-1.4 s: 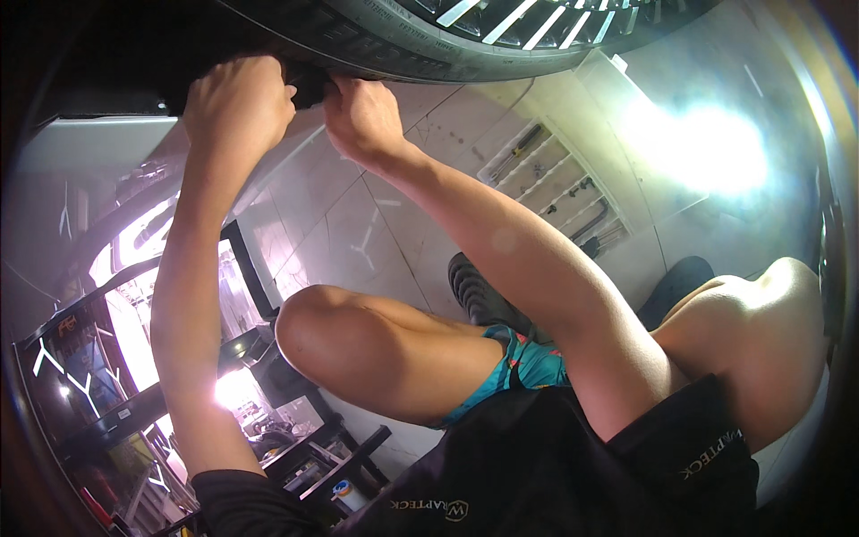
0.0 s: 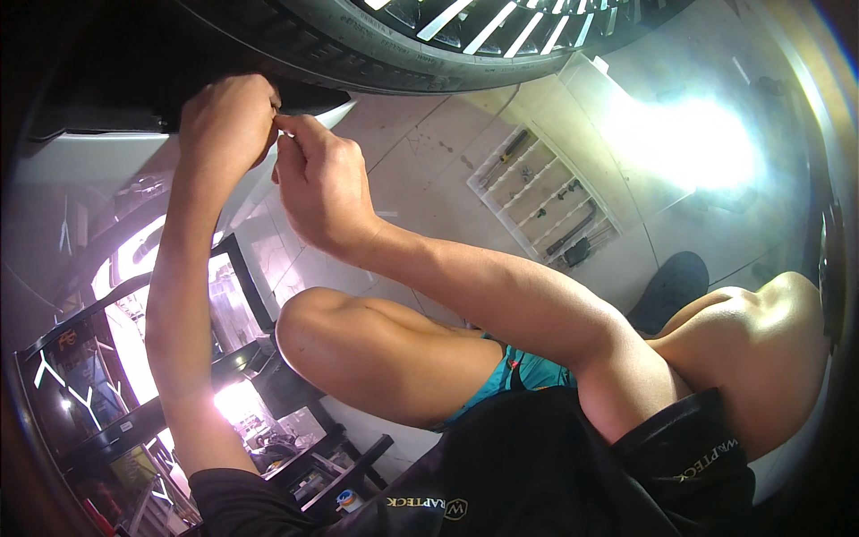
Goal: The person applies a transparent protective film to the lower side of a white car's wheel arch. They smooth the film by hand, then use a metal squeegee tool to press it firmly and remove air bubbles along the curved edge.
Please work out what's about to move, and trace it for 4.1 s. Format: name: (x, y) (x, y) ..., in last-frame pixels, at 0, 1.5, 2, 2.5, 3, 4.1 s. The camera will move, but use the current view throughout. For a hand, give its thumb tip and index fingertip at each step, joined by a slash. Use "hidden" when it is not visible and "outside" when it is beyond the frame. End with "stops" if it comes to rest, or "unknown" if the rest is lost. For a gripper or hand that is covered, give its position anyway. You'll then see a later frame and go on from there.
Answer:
thin metal hex key: (278, 114) (301, 108) (302, 128) (291, 106) hidden hidden
right hand: (290, 145)/(283, 123) (338, 132)/(336, 115) (286, 171)/(293, 162) (306, 114)/(302, 111) (303, 116)/(298, 92) (281, 107)/(272, 91)

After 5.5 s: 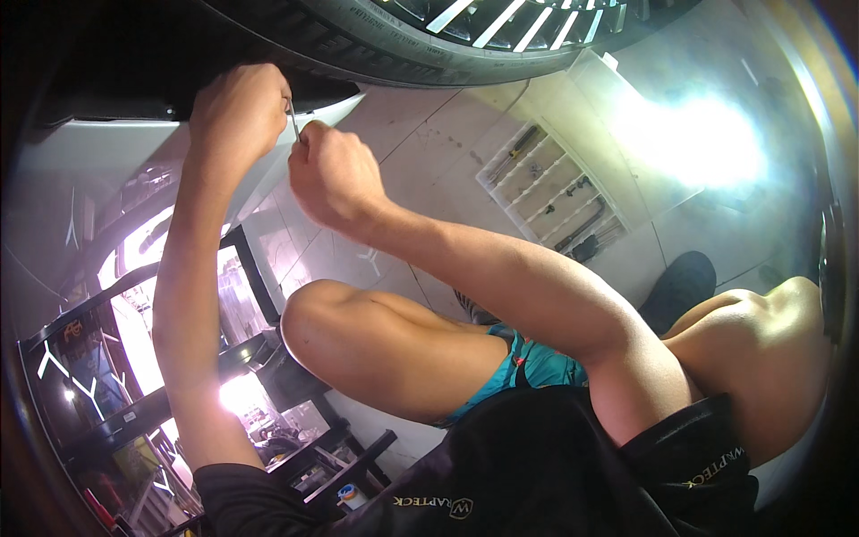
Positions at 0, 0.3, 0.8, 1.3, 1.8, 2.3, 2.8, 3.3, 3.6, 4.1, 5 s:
thin metal hex key: (294, 122) (315, 97) (318, 86) (319, 94) (319, 102) (320, 109) (293, 111) (299, 107) (303, 104) stops
right hand: (305, 147)/(311, 157) (344, 100)/(342, 96) (347, 113)/(353, 97) (325, 105)/(334, 91) (312, 93)/(309, 76) (344, 125)/(352, 123) (301, 138)/(308, 145) (331, 121)/(331, 88) (302, 106)/(295, 88) (331, 120)/(330, 104) (326, 97)/(331, 92)

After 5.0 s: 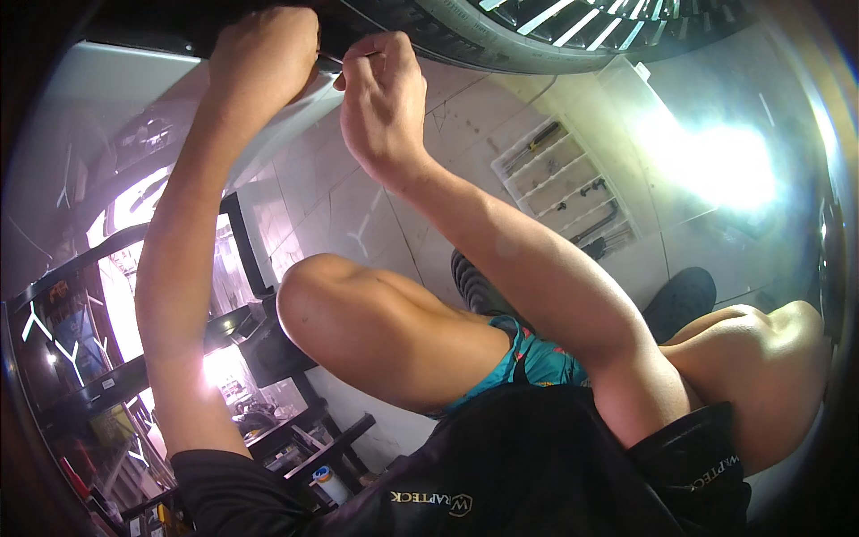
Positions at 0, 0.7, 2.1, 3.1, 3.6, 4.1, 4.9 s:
thin metal hex key: (336, 58) (343, 45) (343, 62) (337, 64) hidden hidden (337, 79)
right hand: (359, 57)/(362, 54) (359, 75)/(362, 63) (368, 72)/(371, 63) (366, 71)/(366, 96) (362, 73)/(365, 87) (326, 56)/(331, 51) (358, 95)/(353, 94)

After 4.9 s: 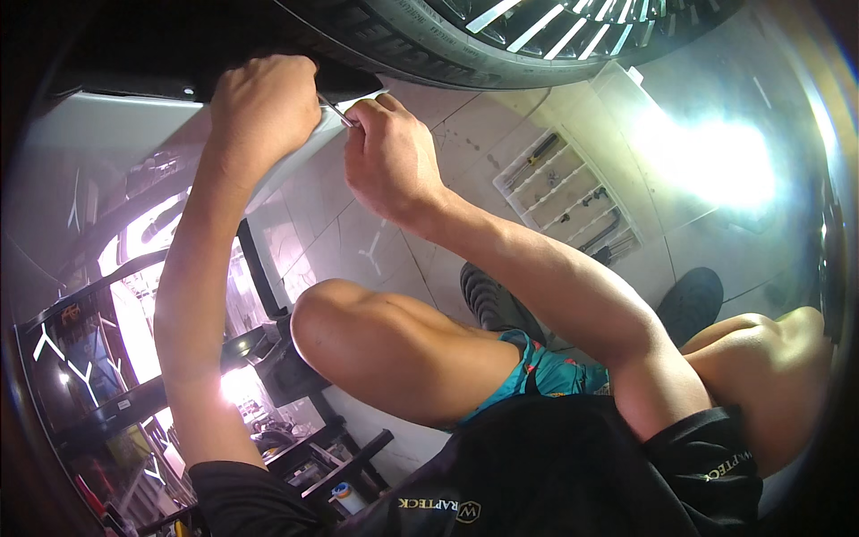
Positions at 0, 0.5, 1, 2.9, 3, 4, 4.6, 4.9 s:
thin metal hex key: (336, 111) (309, 105) (338, 80) hidden hidden hidden (340, 88) hidden
left hand: (305, 87)/(298, 83) (291, 98)/(292, 99) (299, 88)/(289, 97) (298, 88)/(288, 85) (298, 89)/(288, 86) (308, 89)/(293, 94) (301, 90)/(290, 97) (301, 90)/(290, 95)
right hand: (357, 126)/(353, 124) (316, 123)/(319, 129) (397, 101)/(382, 109) (320, 93)/(304, 83) (318, 94)/(303, 84) (318, 74)/(310, 63) (365, 115)/(360, 94) (332, 90)/(323, 86)

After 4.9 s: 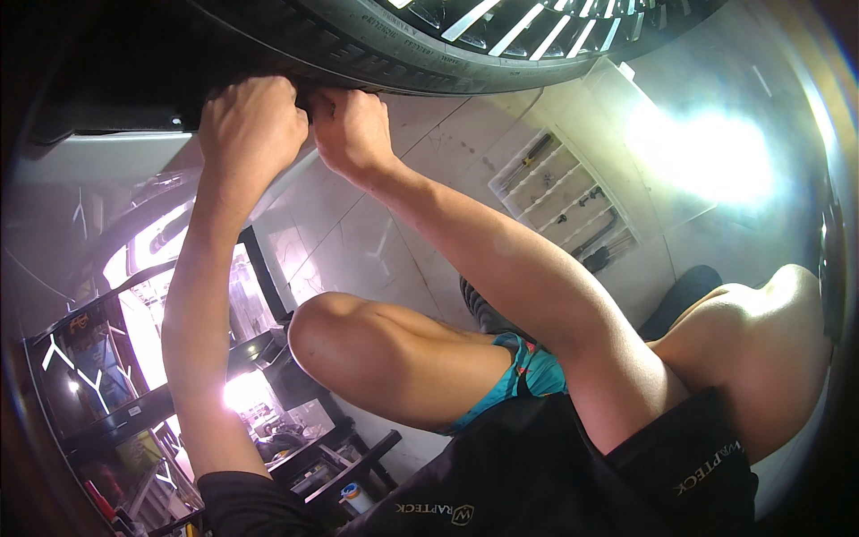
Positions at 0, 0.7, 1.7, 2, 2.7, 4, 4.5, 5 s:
thin metal hex key: hidden hidden hidden hidden hidden (275, 121) (298, 118) hidden
left hand: (289, 108)/(279, 113) (290, 107)/(280, 112) (303, 97)/(274, 105) (288, 108)/(262, 114) (283, 108)/(261, 90) (272, 115)/(268, 128) (279, 118)/(262, 114) (286, 120)/(267, 112)
right hand: (320, 104)/(311, 100) (305, 98)/(292, 86) (323, 99)/(308, 90) (320, 111)/(308, 89) (328, 115)/(323, 84) (274, 177)/(262, 149) (359, 160)/(357, 144) (336, 127)/(339, 110)

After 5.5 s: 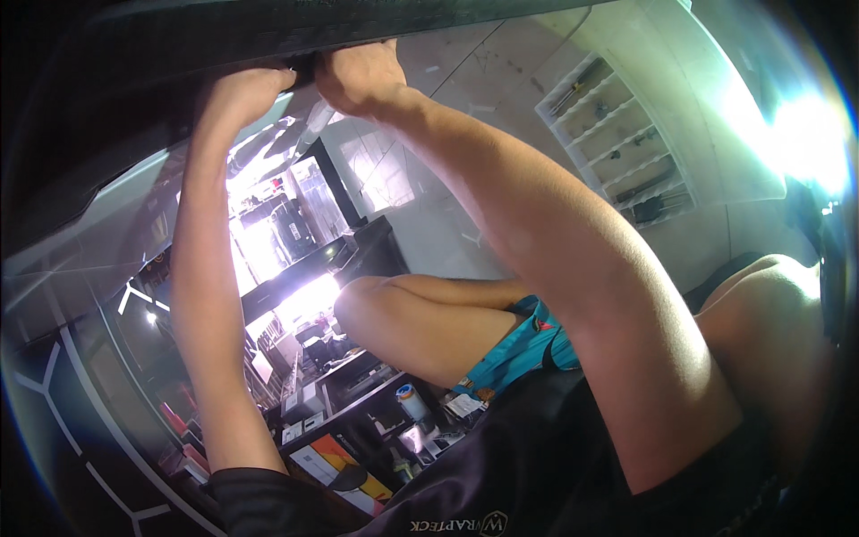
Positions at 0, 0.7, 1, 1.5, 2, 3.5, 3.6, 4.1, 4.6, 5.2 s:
left hand: (295, 74)/(278, 72) (298, 76)/(283, 75) (292, 77)/(279, 77) (295, 76)/(282, 79) (289, 85)/(275, 89) (286, 76)/(277, 76) (292, 74)/(277, 76) (300, 71)/(278, 60) stops
right hand: (321, 62)/(313, 43) (362, 82)/(356, 60) (354, 100)/(353, 67) (356, 82)/(345, 54) (351, 108)/(354, 79) (326, 66)/(320, 83) (343, 55)/(333, 76) (351, 50)/(332, 46) (387, 75)/(368, 68) (376, 76)/(362, 73)

